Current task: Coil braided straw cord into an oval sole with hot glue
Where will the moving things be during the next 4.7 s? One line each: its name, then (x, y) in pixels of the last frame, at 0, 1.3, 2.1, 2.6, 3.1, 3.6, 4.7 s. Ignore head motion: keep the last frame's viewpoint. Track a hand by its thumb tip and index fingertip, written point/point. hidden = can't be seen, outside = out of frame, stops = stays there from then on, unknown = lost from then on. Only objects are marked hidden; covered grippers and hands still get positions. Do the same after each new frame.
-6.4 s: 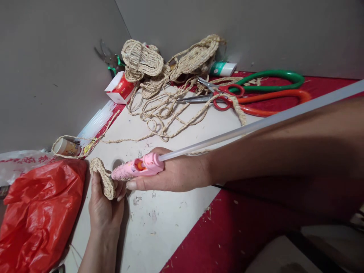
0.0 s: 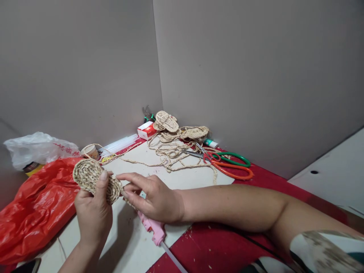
coiled oval straw sole: hidden (92, 186) (94, 181) (94, 182) (103, 166) (139, 183) (115, 181)
braided straw cord: (129, 200) (124, 195) (126, 188) (127, 210) (124, 160) (189, 178) (155, 162)
right hand: (127, 195)/(116, 179) (126, 201)/(124, 199) (126, 196)/(122, 189) (120, 199)/(125, 199) (125, 171)/(129, 171) (148, 182)/(151, 177) (170, 176)/(158, 171)

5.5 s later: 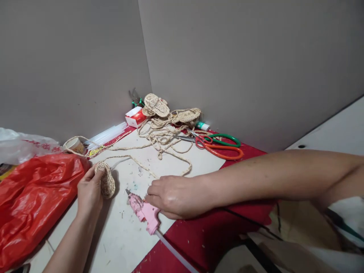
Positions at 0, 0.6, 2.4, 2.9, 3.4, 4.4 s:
pink hot glue gun: (147, 212) (168, 142) (166, 164) (167, 162) (167, 163) (167, 166)
coiled oval straw sole: (106, 180) (113, 180) (134, 186) stops
left hand: (106, 168)/(101, 163) (114, 170)/(104, 167) (135, 182)/(123, 176) (132, 177)/(121, 173) (132, 176)/(124, 173) (130, 172)/(126, 174)
right hand: (165, 215)/(156, 207) (163, 162)/(154, 162) (165, 177)/(153, 174) (166, 175)/(157, 175) (166, 176)/(174, 175) (166, 178)/(176, 174)

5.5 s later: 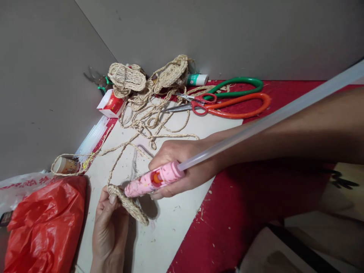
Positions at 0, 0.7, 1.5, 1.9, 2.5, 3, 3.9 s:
pink hot glue gun: (155, 179) outside stops
coiled oval straw sole: (129, 204) (81, 246) (98, 246) (99, 249) (102, 250) (102, 249) (95, 254)
braided straw cord: (116, 162) (116, 162) (122, 179) (125, 181) (123, 183) (119, 183) (121, 188)
left hand: (115, 194)/(114, 193) (74, 231)/(53, 225) (100, 231)/(77, 227) (102, 233)/(80, 228) (102, 231)/(88, 219) (94, 231)/(83, 212) (75, 238)/(68, 217)
right hand: (160, 197)/(174, 183) (167, 224)/(141, 207) (104, 207)/(96, 211) (110, 212)/(102, 218) (112, 212)/(105, 217) (107, 215)/(93, 217) (102, 229)/(88, 225)

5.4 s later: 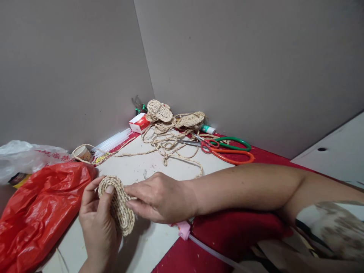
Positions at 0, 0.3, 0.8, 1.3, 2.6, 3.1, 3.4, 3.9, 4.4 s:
coiled oval straw sole: (118, 205) (116, 204) (116, 203) (114, 205) (114, 189) (112, 191) (113, 195) (106, 202) (107, 217)
braided straw cord: (130, 198) (133, 198) (136, 189) (138, 198) (137, 175) (141, 176) (139, 179) (135, 185) (127, 197)
left hand: (113, 185)/(103, 180) (107, 188)/(98, 183) (87, 188)/(93, 180) (95, 188)/(98, 185) unknown
right hand: (130, 209)/(133, 203) (131, 210)/(119, 196) (130, 203)/(115, 186) (135, 204)/(116, 195) (130, 190)/(113, 174) (135, 190)/(110, 173) (136, 195)/(109, 176) (132, 201)/(106, 181) (133, 199)/(121, 203)

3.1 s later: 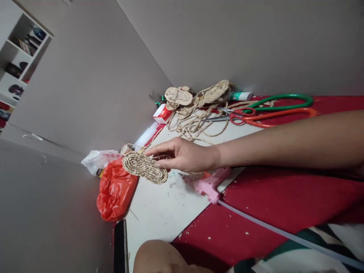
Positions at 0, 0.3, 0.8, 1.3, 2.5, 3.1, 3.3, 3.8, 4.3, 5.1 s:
pink hot glue gun: (209, 184) (209, 184) (209, 184) (209, 184) (209, 184) (209, 184) (198, 182) (200, 154) (170, 156) (175, 154)
coiled oval straw sole: (144, 168) (145, 169) (143, 174) (148, 184) hidden (157, 178) (155, 178) (157, 182) (160, 183) (162, 185)
braided straw cord: (162, 157) (160, 159) (158, 163) (156, 171) (167, 169) stops
right hand: (158, 166)/(141, 158) (158, 168)/(140, 159) (157, 172)/(140, 162) (159, 172)/(153, 175) (169, 214)/(154, 220) (208, 180)/(204, 182) (214, 177)/(211, 177) (218, 167)/(204, 169) (165, 169)/(170, 171) (171, 161)/(165, 165)

